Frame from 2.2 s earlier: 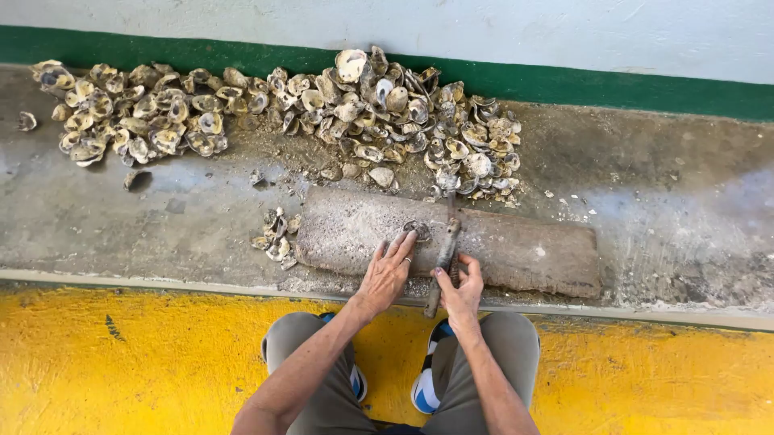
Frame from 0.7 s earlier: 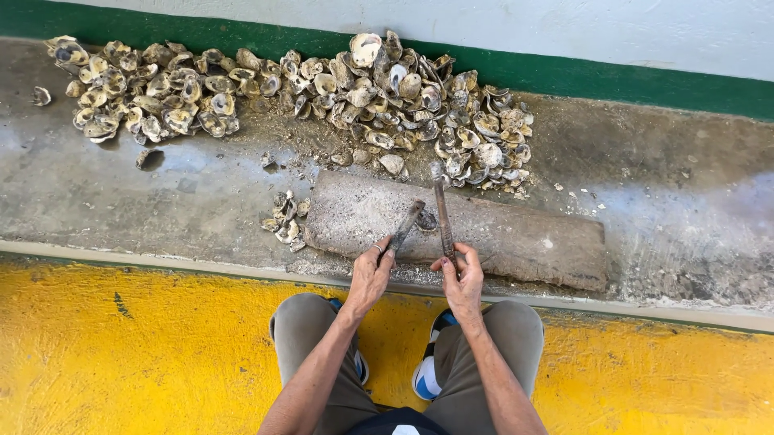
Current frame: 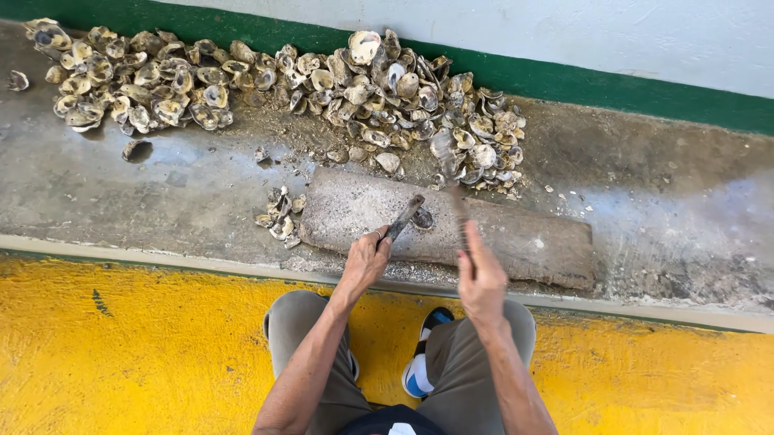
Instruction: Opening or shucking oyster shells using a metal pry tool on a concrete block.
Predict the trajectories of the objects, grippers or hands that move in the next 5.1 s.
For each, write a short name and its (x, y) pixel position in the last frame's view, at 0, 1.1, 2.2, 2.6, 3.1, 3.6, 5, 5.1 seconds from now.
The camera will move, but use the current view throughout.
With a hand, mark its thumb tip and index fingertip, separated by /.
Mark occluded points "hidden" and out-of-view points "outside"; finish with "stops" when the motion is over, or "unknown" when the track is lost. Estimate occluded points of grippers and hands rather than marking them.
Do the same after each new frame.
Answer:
gray metal pry tool: (398, 226) (398, 224) (398, 224) (400, 223) (399, 224) (407, 227) (429, 254) (430, 253)
rusty metal striking rod: (457, 203) (439, 227) (435, 225) (438, 226) (464, 203) (441, 210) stops
left hand: (386, 238)/(385, 228) (386, 237)/(384, 226) (387, 240)/(384, 228) (390, 240)/(385, 229) (388, 242)/(383, 230) (401, 247)/(404, 234) (409, 225)/(402, 211) (403, 223)/(399, 209)
right hand: (459, 253)/(471, 228) (447, 262)/(454, 235) (452, 263)/(451, 236) (453, 262)/(456, 233) (471, 256)/(482, 230) (445, 251)/(449, 237) (426, 259)/(438, 241) (429, 258)/(441, 240)

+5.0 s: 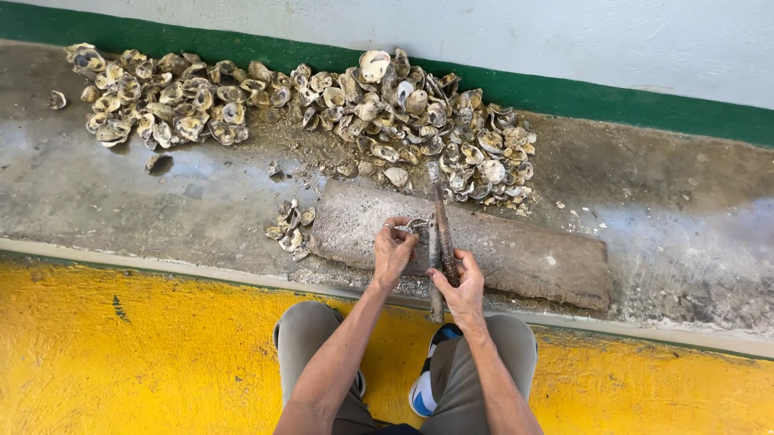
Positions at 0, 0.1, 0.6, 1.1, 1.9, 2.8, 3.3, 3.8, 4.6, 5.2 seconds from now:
gray metal pry tool: (435, 266) (436, 265) (446, 271) (443, 272) (443, 271) (442, 269) (411, 263) (391, 243) stops
dark oyster shell: (416, 228) (414, 227) (376, 214) (274, 153) (177, 111) stops
oyster shell with dark inside: (397, 176) (397, 176) (397, 176) (397, 176) (401, 172) (409, 217) (404, 223) stops
left hand: (415, 237)/(409, 222) (410, 235)/(406, 221) (368, 211)/(367, 209) (268, 146)/(273, 148) (387, 176)/(398, 171) (395, 230)/(394, 215) (412, 273)/(415, 260) (382, 254)/(388, 248) (384, 258)/(387, 248) (382, 256)/(380, 245)
right hand: (432, 271)/(445, 253) (435, 270)/(447, 252) (442, 266)/(451, 255) (439, 265)/(449, 255) (440, 264)/(450, 254) (439, 266)/(449, 251) (447, 263)/(445, 256) (447, 261)/(447, 255) (439, 264)/(438, 254) (435, 264)/(434, 257)

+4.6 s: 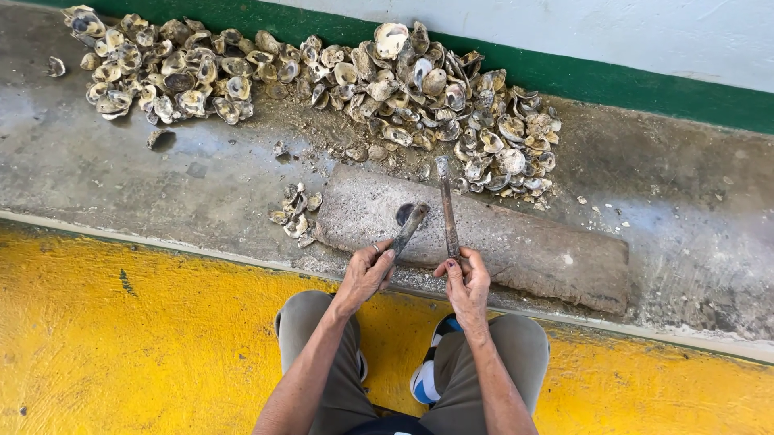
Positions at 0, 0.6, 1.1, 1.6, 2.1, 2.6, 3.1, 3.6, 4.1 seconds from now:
rusty metal striking rod: (449, 215) (443, 218) (435, 225) (431, 229) (434, 233) (436, 229) (454, 233) (444, 241) (466, 223)
right hand: (450, 260)/(449, 250) (446, 260)/(445, 252) (439, 264)/(441, 259) (436, 265)/(441, 258) (438, 266)/(441, 259) (444, 269)/(447, 260) (462, 275)/(473, 248) (457, 282)/(461, 250) (473, 278)/(481, 255)

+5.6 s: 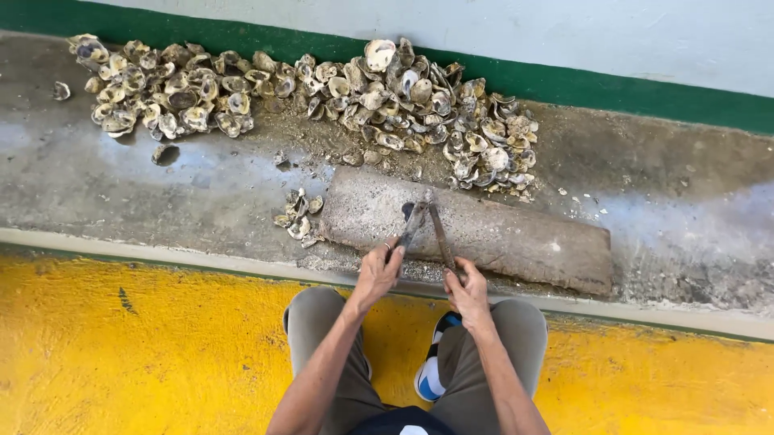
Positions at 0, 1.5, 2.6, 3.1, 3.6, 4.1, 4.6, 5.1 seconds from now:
gray metal pry tool: (405, 236) (432, 262) (443, 263) (442, 262) (440, 262) (442, 260) (449, 255) (439, 262)
rusty metal striking rod: (441, 238) (432, 232) (440, 222) (439, 216) (438, 215) (440, 211) (452, 209) (438, 226)
oyster shell with dark inside: (409, 211) (409, 224) (343, 200) (277, 122) (187, 97) stops
whitish oyster shell: (389, 140) (389, 140) (389, 140) (389, 140) (389, 133) (400, 152) (413, 221) (414, 223)
left hand: (402, 249)/(404, 244) (407, 223)/(401, 219) (336, 191)/(334, 194) (286, 111)/(293, 111) (390, 150)/(399, 128) (393, 150)/(395, 146) (407, 213)/(405, 211) (405, 213)/(405, 212)
right hand: (446, 272)/(449, 259) (430, 273)/(443, 257) (441, 269)/(445, 262) (438, 267)/(443, 261) (436, 269)/(443, 262) (437, 265)/(446, 257) (446, 263)/(452, 254) (436, 269)/(445, 257)

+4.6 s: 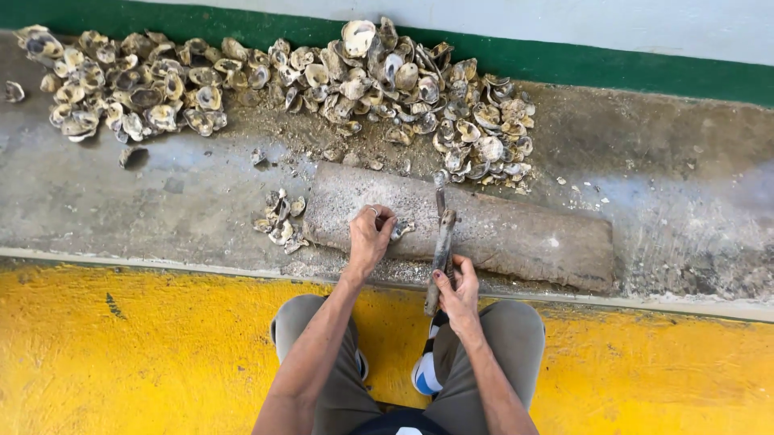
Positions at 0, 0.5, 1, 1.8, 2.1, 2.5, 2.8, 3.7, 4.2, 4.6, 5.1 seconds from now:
gray metal pry tool: (440, 262) (429, 270) (429, 271) (437, 255) (438, 253) (438, 248) (419, 244) (417, 228) stops
rusty metal striking rod: (441, 211) (427, 231) (426, 231) (437, 219) (441, 222) (441, 223) (453, 224) (464, 236) (474, 212) (465, 231) (463, 215)
whitish oyster shell: (400, 227) (399, 229) (400, 229) (417, 214) (416, 214) (417, 224) stops
left hand: (393, 218)/(391, 216) (392, 218)/(391, 217) (390, 219)/(390, 216) (408, 201)/(407, 199) (407, 208)/(401, 203) (431, 274)/(423, 258) (408, 259)/(413, 246) (408, 243)/(405, 228) stops
right hand: (437, 272)/(444, 260) (426, 279)/(436, 263) (425, 282)/(438, 264) (434, 266)/(449, 251) (433, 261)/(453, 248) (431, 258)/(447, 247) (455, 260)/(463, 249) (470, 272)/(478, 236) (479, 257)/(491, 232) (475, 270)/(478, 240) (472, 261)/(478, 228)

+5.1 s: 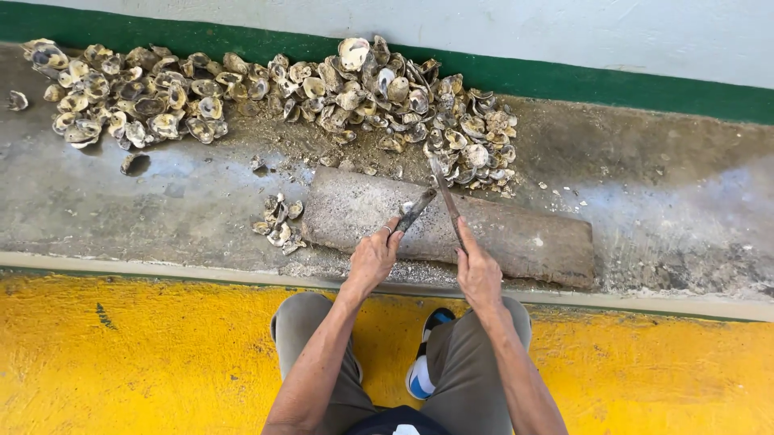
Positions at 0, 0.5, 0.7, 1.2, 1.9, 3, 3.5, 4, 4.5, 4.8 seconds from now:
gray metal pry tool: (409, 217) (406, 219) (406, 218) (406, 221) (441, 240) (447, 248) stops
rusty metal striking rod: (450, 208) (448, 228) (454, 221) (447, 220) (449, 207) (461, 211) (461, 211) (461, 205) (460, 204) (462, 196)
whitish oyster shell: (408, 208) (408, 208) (408, 208) (408, 208) (408, 208) (266, 122) hidden hidden hidden hidden
small brownish oyster shell: (329, 160) (329, 160) (329, 160) (329, 160) (329, 160) (329, 160) (338, 159) (346, 158) (399, 194) (404, 217)
left hand: (399, 235)/(395, 221) (398, 234)/(394, 220) (396, 234)/(392, 220) (396, 232)/(392, 218) (414, 243)/(415, 234) (258, 141)/(247, 133) (342, 160)/(344, 141) (345, 162)/(344, 143) (387, 188)/(386, 182) (397, 211)/(396, 208)
right hand: (459, 251)/(464, 219) (460, 262)/(465, 238) (465, 257)/(471, 229) (458, 253)/(459, 224) (440, 245)/(446, 235) (445, 247)/(450, 242) (443, 244)/(448, 238) stops

